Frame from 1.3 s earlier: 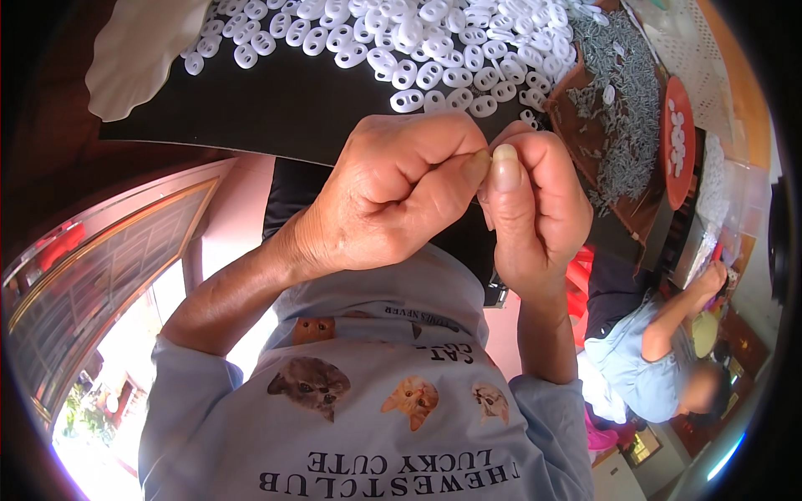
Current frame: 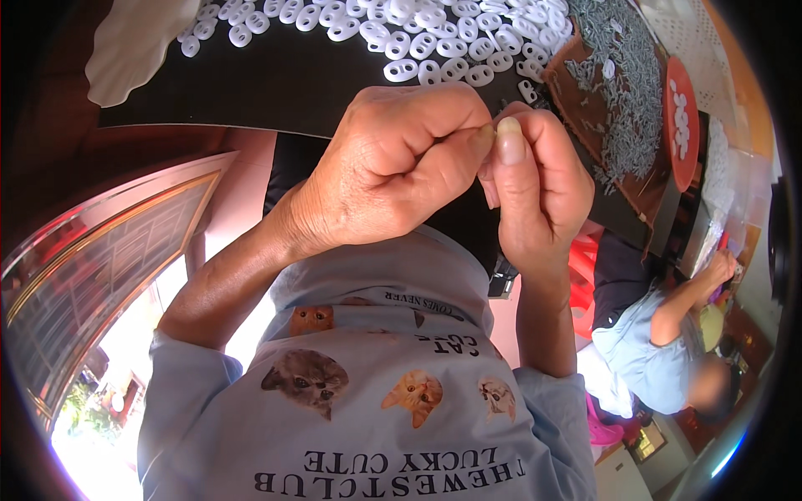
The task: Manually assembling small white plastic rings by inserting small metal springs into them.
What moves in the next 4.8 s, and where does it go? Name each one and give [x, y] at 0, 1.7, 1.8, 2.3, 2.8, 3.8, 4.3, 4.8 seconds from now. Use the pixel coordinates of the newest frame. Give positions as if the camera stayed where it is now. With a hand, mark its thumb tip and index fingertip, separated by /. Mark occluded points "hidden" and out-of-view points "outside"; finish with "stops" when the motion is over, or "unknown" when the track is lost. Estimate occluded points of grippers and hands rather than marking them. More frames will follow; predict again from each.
left hand: [481, 137]/[474, 155] [476, 145]/[473, 162] [477, 145]/[473, 162] [476, 148]/[472, 165] [477, 143]/[471, 163] [460, 106]/[470, 130] [481, 103]/[474, 135] [518, 94]/[520, 114]
right hand: [490, 130]/[499, 152] [504, 136]/[484, 131] [504, 137]/[483, 131] [503, 138]/[485, 134] [503, 131]/[486, 136] [474, 112]/[499, 133] [498, 101]/[512, 129] [518, 91]/[522, 112]

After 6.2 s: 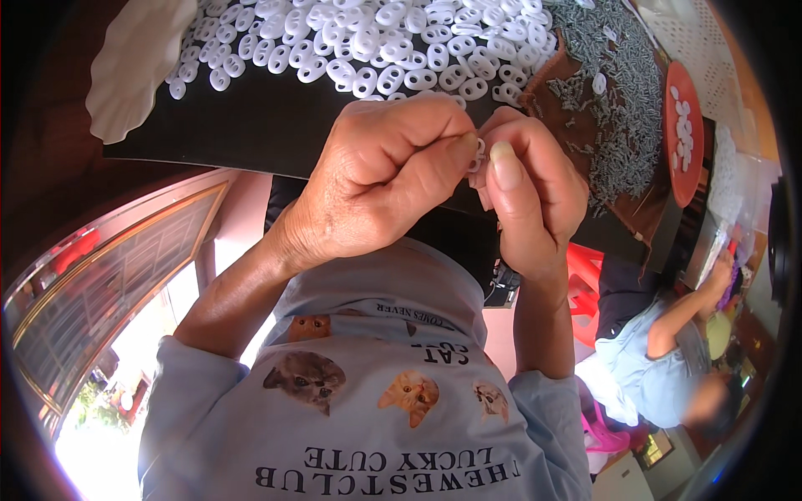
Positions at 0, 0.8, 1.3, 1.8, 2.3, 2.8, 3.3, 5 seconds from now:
white plastic two-hole insert: [477, 154] [469, 143] [462, 144] [464, 146] [465, 152] [471, 156] [474, 160] [462, 146]
white oval plastic ring shell: hidden hidden hidden hidden hidden hidden [534, 51] [500, 53]
left hand: [468, 147]/[466, 163] [457, 137]/[465, 161] [451, 139]/[448, 162] [453, 139]/[454, 159] [445, 140]/[454, 165] [448, 147]/[456, 170] [446, 151]/[456, 160] [433, 133]/[452, 152]
right hand: [478, 151]/[489, 166] [480, 135]/[489, 150] [562, 139]/[556, 149] [602, 101]/[598, 89] [591, 100]/[589, 83] [580, 113]/[579, 94] [544, 69]/[545, 52] [506, 71]/[509, 61]

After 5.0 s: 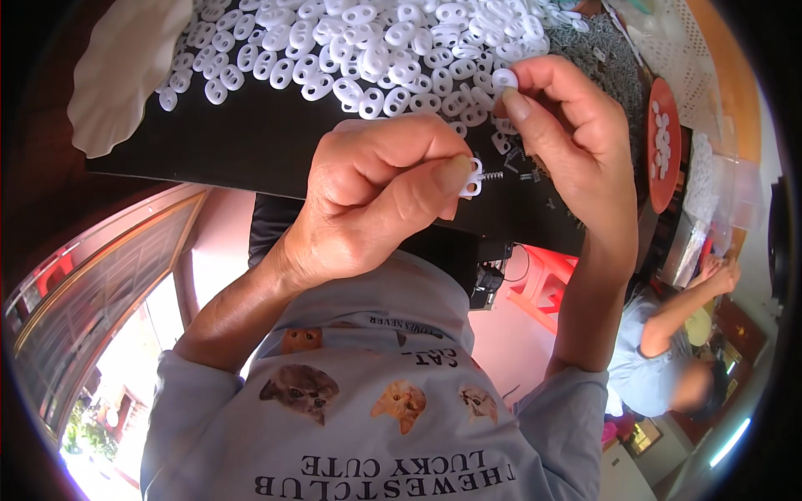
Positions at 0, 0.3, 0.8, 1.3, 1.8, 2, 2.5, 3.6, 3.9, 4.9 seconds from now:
white plastic two-hole insert: [472, 178] [475, 182] [458, 167] [462, 181] [464, 178] [469, 179] [472, 181] [470, 187] [468, 190] hidden
small metal spring: [493, 175] [495, 180] [480, 165] [478, 180] [482, 178] [482, 177] hidden hidden hidden hidden
white oval plastic ring shell: [505, 83] [510, 63] [469, 133] [501, 155] [507, 171] [501, 172] [489, 174] [488, 175] [487, 174] [490, 186]
left hand: [449, 166]/[461, 181] [449, 173]/[464, 183] [425, 155]/[452, 176] [434, 171]/[450, 187] [437, 170]/[455, 183] [441, 170]/[458, 181] [452, 171]/[468, 183] [454, 178]/[463, 185] [453, 177]/[464, 189] [459, 190]/[465, 200]
right hand: [510, 101]/[512, 91] [515, 82]/[512, 70] [479, 162]/[479, 142] [499, 178]/[501, 164] [509, 192]/[507, 183] [504, 191]/[503, 185] [485, 195]/[490, 187] [478, 192]/[483, 195] [473, 191]/[478, 199] [475, 207]/[477, 212]

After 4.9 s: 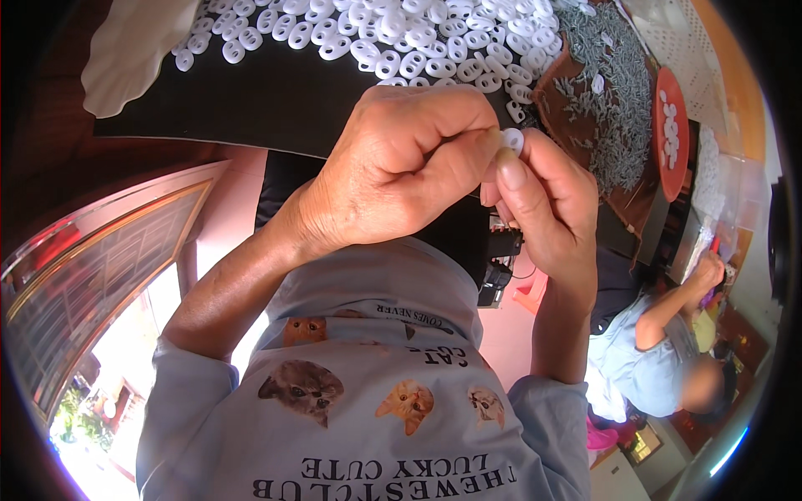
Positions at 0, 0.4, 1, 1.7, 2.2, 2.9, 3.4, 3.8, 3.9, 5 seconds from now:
white oval plastic ring shell: [511, 143] [510, 141] [508, 137] [511, 137] [508, 140] [504, 141] [510, 137] [507, 133] [505, 128] [514, 118]
left hand: [482, 140]/[487, 153] [480, 137]/[488, 148] [482, 135]/[485, 151] [491, 136]/[496, 154] [485, 141]/[490, 155] [480, 142]/[484, 159] [486, 140]/[492, 155] [480, 124]/[493, 143] [477, 121]/[489, 142] [474, 115]/[481, 137]
right hand: [497, 162]/[498, 171] [494, 160]/[496, 169] [492, 155]/[498, 175] [494, 158]/[502, 173] [491, 161]/[502, 179] [490, 162]/[495, 178] [506, 155]/[498, 173] [500, 152]/[507, 168] [504, 147]/[513, 165] [516, 112]/[519, 131]

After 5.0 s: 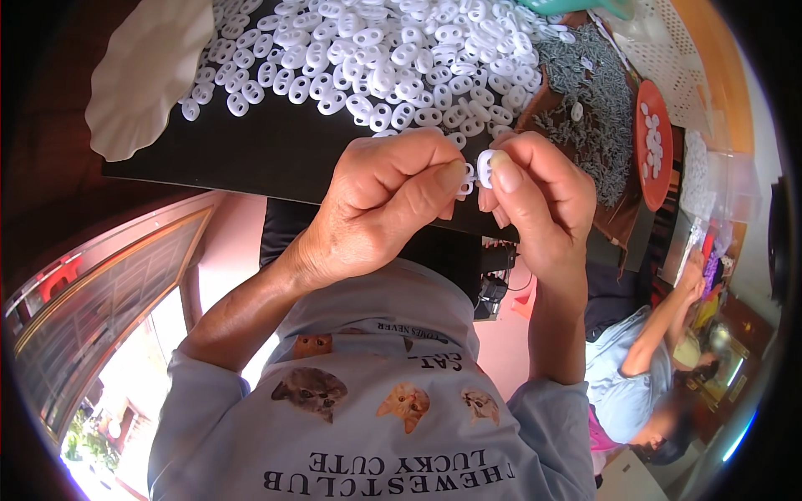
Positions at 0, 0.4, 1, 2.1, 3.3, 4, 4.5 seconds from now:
white plastic two-hole insert: [467, 179] [467, 175] [465, 179] [462, 181] [464, 189] [469, 196] hidden
white oval plastic ring shell: [487, 169] [482, 173] [478, 175] [474, 177] [476, 182] [479, 189] [476, 191]
right hand: [489, 165]/[493, 180] [484, 168]/[487, 180] [480, 170]/[488, 190] [478, 169]/[479, 188] [480, 178]/[482, 196] [480, 186]/[486, 203] [477, 189]/[482, 204]

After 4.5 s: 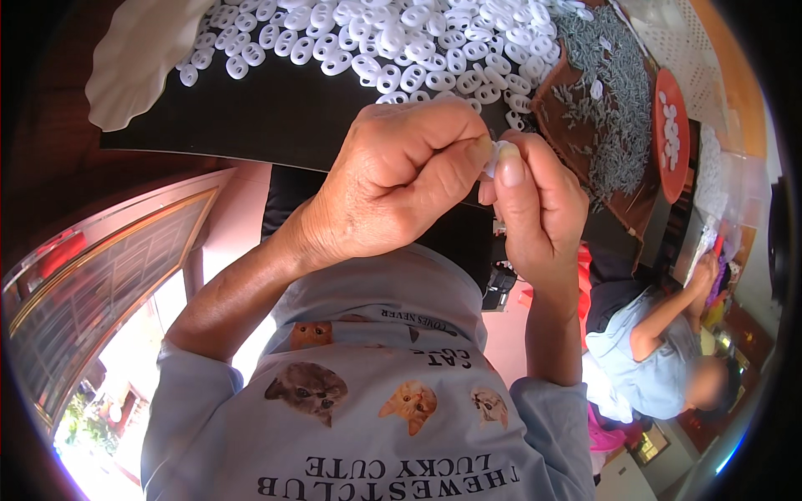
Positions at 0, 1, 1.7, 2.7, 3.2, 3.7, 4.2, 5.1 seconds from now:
white oval plastic ring shell: [495, 158] [492, 162] [491, 164] [489, 158] [488, 154] [482, 144] [462, 135] [495, 178]
left hand: [473, 148]/[475, 161] [472, 152]/[476, 158] [472, 151]/[476, 165] [469, 154]/[474, 160] [462, 139]/[472, 159] [461, 135]/[472, 150] [444, 120]/[450, 146] [475, 172]/[484, 190]
right hand: [496, 155]/[500, 174] [501, 160]/[479, 147] [495, 163]/[493, 177] [495, 159]/[496, 184] [503, 147]/[477, 148] [490, 134]/[501, 167] [462, 139]/[490, 168] [515, 170]/[522, 203]

